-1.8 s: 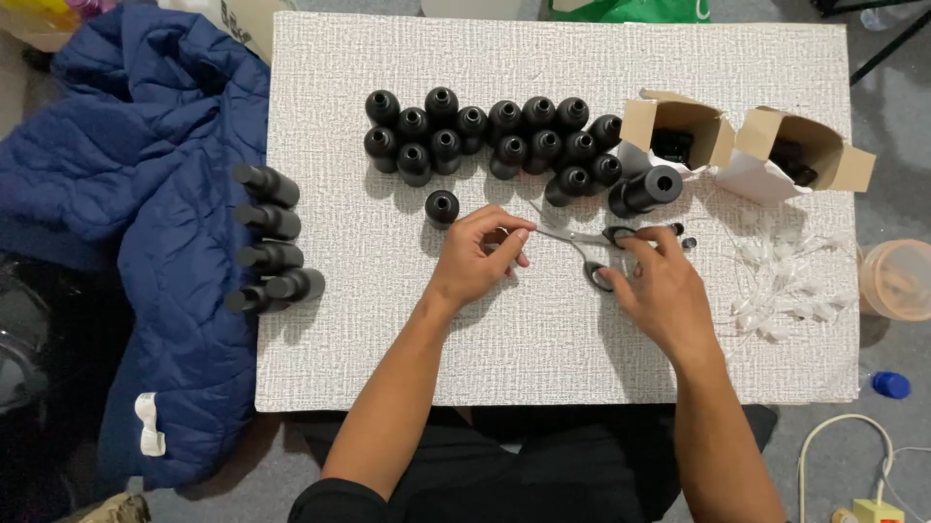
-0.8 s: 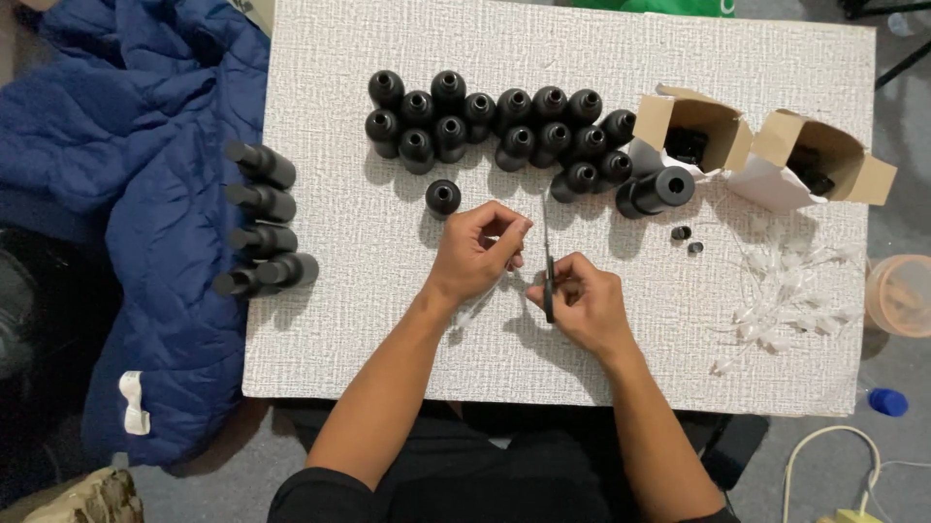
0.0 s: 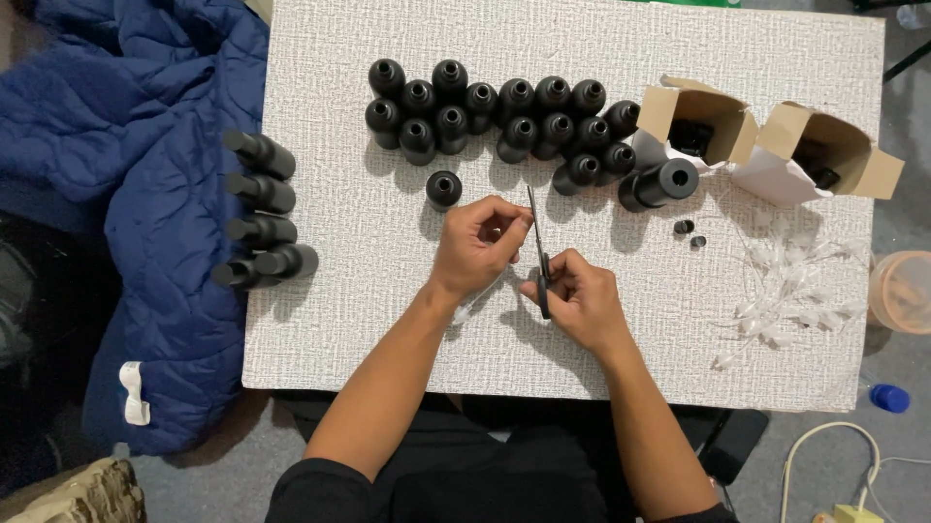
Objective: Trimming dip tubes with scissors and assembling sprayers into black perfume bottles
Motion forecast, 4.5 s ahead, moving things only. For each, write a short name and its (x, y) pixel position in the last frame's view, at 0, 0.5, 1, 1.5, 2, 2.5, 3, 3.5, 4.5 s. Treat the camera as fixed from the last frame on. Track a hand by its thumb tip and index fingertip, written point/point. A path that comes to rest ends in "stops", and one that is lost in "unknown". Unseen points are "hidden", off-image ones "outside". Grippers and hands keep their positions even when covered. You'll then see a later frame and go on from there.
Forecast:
black-handled scissors: (540, 259) (540, 259) (542, 258) (542, 257) (551, 251) (574, 234) stops
black perfume bottle: (444, 190) (444, 190) (444, 190) (444, 190) (444, 190) (444, 190) (444, 190) (444, 190) (488, 198)
clear sprayer pump with dip tube: (512, 267) (511, 267) (513, 268) (513, 269) (515, 271) (512, 264) (514, 285) (545, 276) (613, 201)
left hand: (526, 219)/(531, 219) (526, 219)/(529, 226) (529, 221)/(532, 228) (529, 222)/(531, 230) (533, 222)/(538, 225) (533, 216)/(538, 214) (521, 214)/(519, 215) (487, 207)/(478, 205) (529, 206)/(494, 174)
right hand: (521, 287)/(542, 284) (520, 286)/(542, 283) (522, 287)/(542, 284) (522, 287)/(544, 284) (524, 278)/(544, 280) (588, 266)/(604, 264) (524, 298)/(525, 267) (545, 268)/(539, 256) (644, 213)/(630, 215)

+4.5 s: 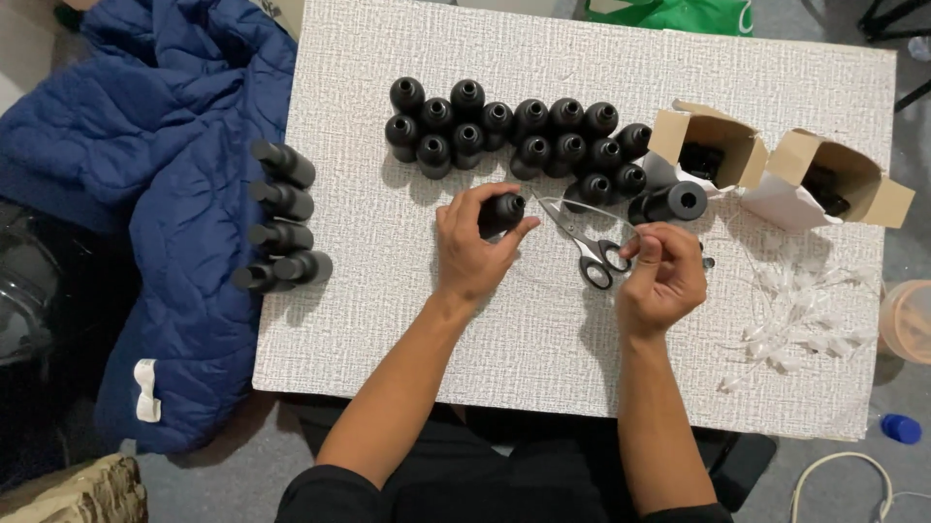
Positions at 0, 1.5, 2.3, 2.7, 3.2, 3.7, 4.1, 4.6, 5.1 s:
black perfume bottle: (500, 214) (520, 236) (525, 241) (524, 245) (524, 249) (522, 251) (521, 252) (521, 252) (530, 249)
clear sprayer pump with dip tube: (623, 221) (582, 236) (565, 242) (562, 245) (562, 248) (557, 251) (555, 253) (557, 242) (555, 228)
left hand: (541, 223)/(507, 191) (553, 255)/(540, 217) (554, 263)/(546, 223) (554, 266)/(549, 224) (554, 272)/(550, 231) (554, 275)/(546, 237) (554, 278)/(542, 240) (549, 258)/(557, 230) (564, 264)/(564, 214)
right hand: (653, 233)/(639, 235) (603, 235)/(586, 230) (572, 240)/(573, 236) (564, 247)/(573, 239) (557, 254)/(572, 250) (553, 255)/(563, 255) (551, 258)/(558, 260) (566, 242)/(560, 242) (557, 253)/(563, 232)

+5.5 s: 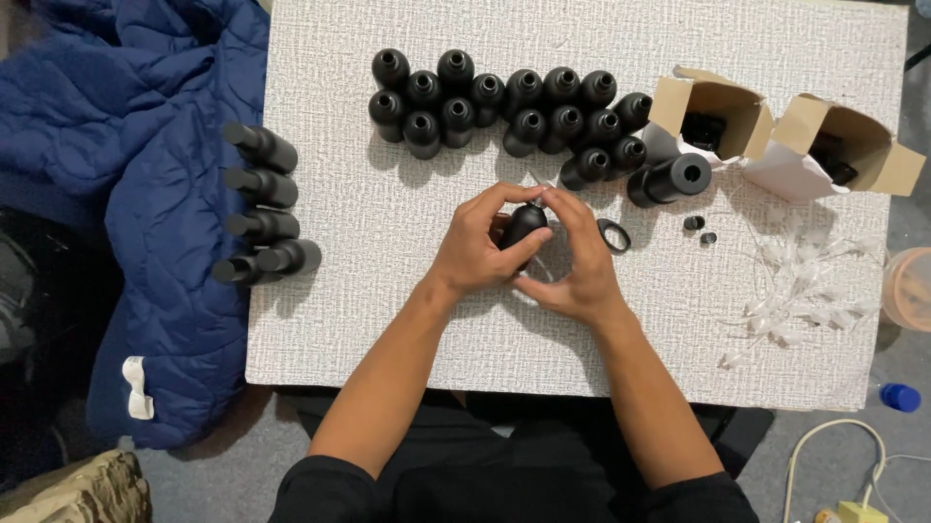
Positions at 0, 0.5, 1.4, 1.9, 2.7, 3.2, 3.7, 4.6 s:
left hand: (551, 233)/(545, 192) (551, 233)/(538, 206) (559, 225)/(542, 183) (556, 239)/(536, 208) (557, 236)/(537, 202) (555, 234)/(544, 198) (557, 238)/(543, 199) (560, 232)/(555, 195)
right hand: (506, 269)/(546, 194) (510, 260)/(540, 204) (518, 248)/(547, 195) stops

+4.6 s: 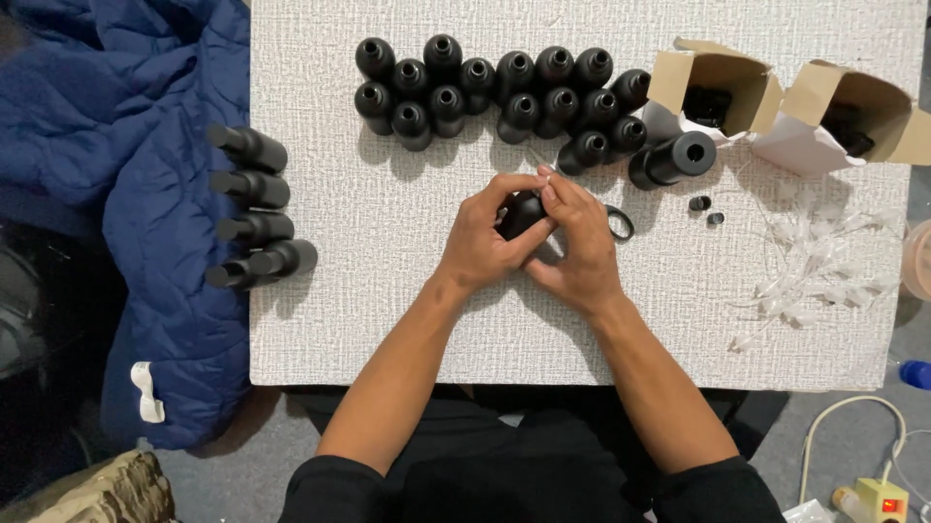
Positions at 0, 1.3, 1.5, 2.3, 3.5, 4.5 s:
clear sprayer pump with dip tube: hidden (546, 184) (546, 184) (558, 209) (545, 228) (545, 222)
left hand: (556, 222)/(550, 184) (553, 220)/(542, 183) (553, 223)/(541, 187) (555, 236)/(552, 205) (553, 242)/(549, 221) (550, 237)/(546, 214)
right hand: (511, 240)/(539, 187) (511, 234)/(553, 182) (511, 235)/(547, 186) (560, 216)/(574, 186) (546, 226)/(550, 226) (554, 217)/(546, 219)

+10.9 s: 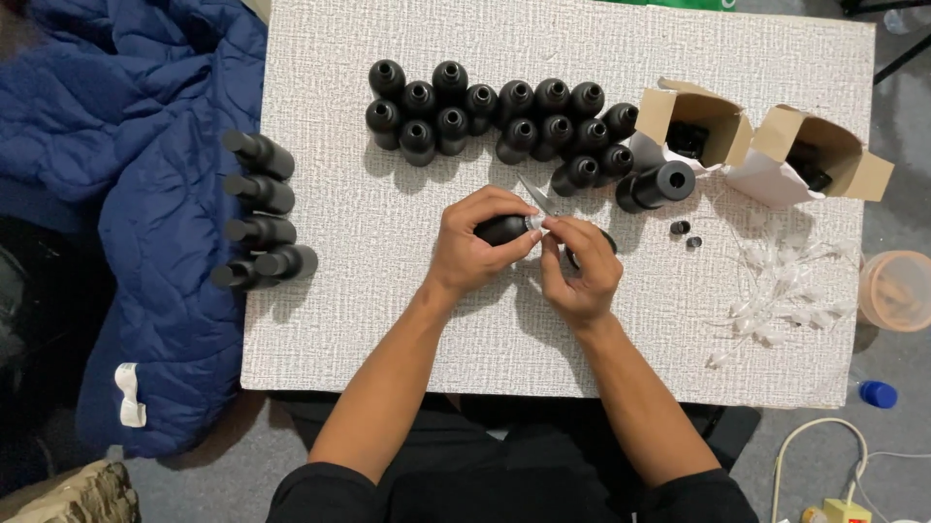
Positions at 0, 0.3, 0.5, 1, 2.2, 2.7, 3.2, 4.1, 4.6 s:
small black sprayer collar: (679, 227) (679, 227) (679, 227) (679, 227) (686, 228) (624, 223) (551, 221) (546, 232) (559, 227)
right hand: (548, 233)/(546, 223) (551, 232)/(548, 222) (554, 233)/(548, 223) (559, 234)/(552, 221) (684, 232)/(694, 222) (622, 227)/(628, 227) (555, 221)/(555, 210) (552, 237)/(563, 220) (561, 234)/(570, 223)

